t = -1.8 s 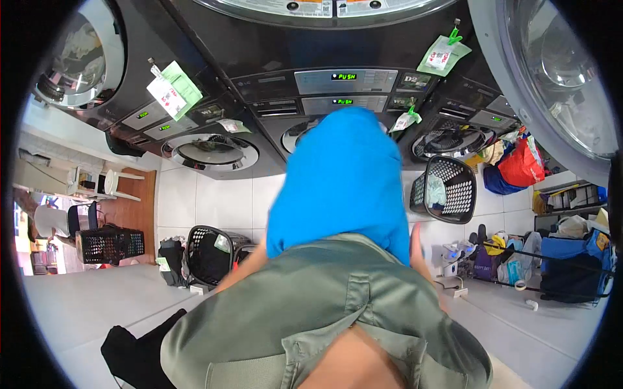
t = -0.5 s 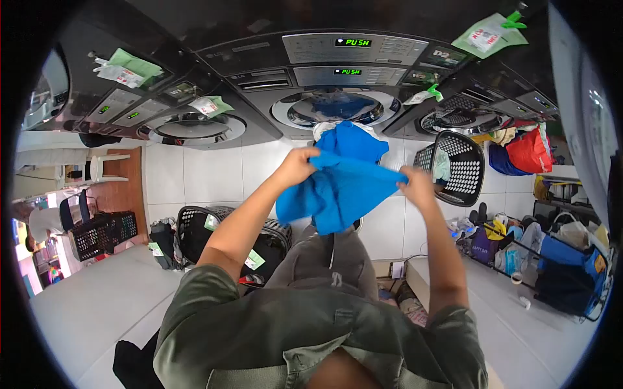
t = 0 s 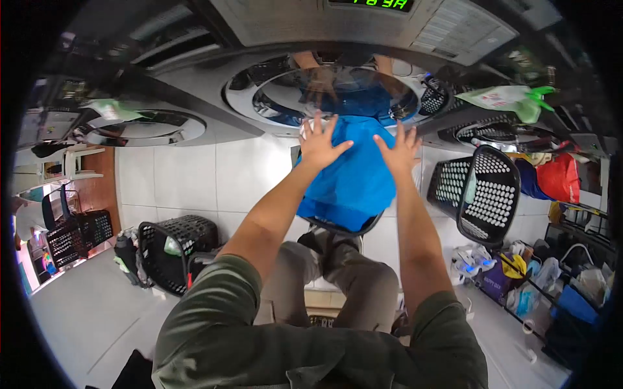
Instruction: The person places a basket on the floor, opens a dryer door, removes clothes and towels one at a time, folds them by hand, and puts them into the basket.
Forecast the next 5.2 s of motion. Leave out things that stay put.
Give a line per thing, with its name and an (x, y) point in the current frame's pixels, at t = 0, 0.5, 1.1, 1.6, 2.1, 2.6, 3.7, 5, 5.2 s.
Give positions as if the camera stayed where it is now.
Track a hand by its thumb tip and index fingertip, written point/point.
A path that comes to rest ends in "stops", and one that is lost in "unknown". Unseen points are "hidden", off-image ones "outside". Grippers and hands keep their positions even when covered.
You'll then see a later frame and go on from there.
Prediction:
bright blue garment: (350, 173) (342, 184) (288, 317) stops
small pale blue patterned cloth: hidden hidden hidden hidden hidden (416, 185) (351, 177) stops
left hand: (350, 146)/(332, 116) (342, 168)/(334, 156) unknown
right hand: (377, 138)/(400, 124) (344, 166)/(356, 156) (458, 321)/(367, 91) unknown

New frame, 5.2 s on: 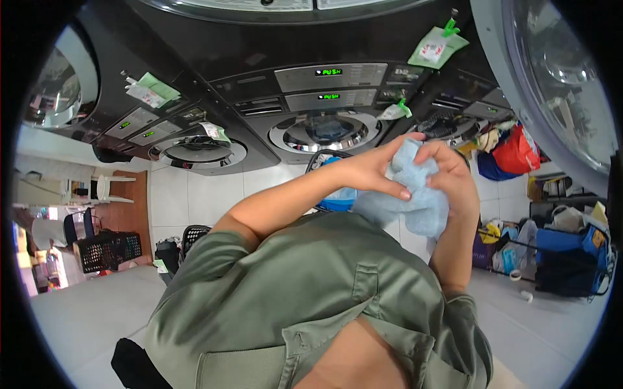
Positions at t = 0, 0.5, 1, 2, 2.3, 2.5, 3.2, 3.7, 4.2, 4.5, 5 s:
light blue towel: (409, 194) (454, 194) (393, 199) (363, 175) (356, 185) (348, 183) (321, 173) stops
black garment: outside outside outside outside outside outside outside outside (311, 76) (346, 116) (325, 155)
left hand: (409, 197)/(424, 141) (402, 181)/(420, 185) (355, 173)/(378, 184) (333, 138)/(361, 147) (325, 148)/(349, 156) (309, 150)/(314, 157) (251, 25)/(225, 11) (239, 11)/outside (274, 43)/(304, 37) (324, 103)/(328, 84) (298, 154)/(299, 132)
right hand: (428, 184)/(417, 162) (484, 181)/(474, 149) (399, 197)/(389, 184) (413, 167)/(388, 162) (398, 167)/(380, 169) (396, 173)/(387, 179) outside outside (357, 213)/(353, 205) (382, 161)/(388, 132) (366, 75)/(363, 69)

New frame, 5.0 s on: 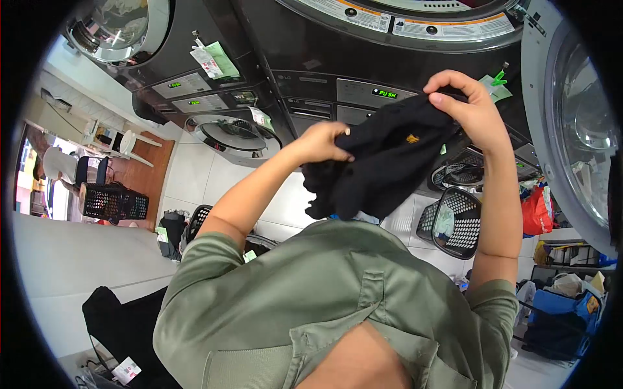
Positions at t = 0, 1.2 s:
black garment: (378, 160) (353, 193)
left hand: (346, 157)/(352, 138) (301, 145)/(304, 141)
right hand: (434, 99)/(432, 94) (425, 255)/(419, 251)

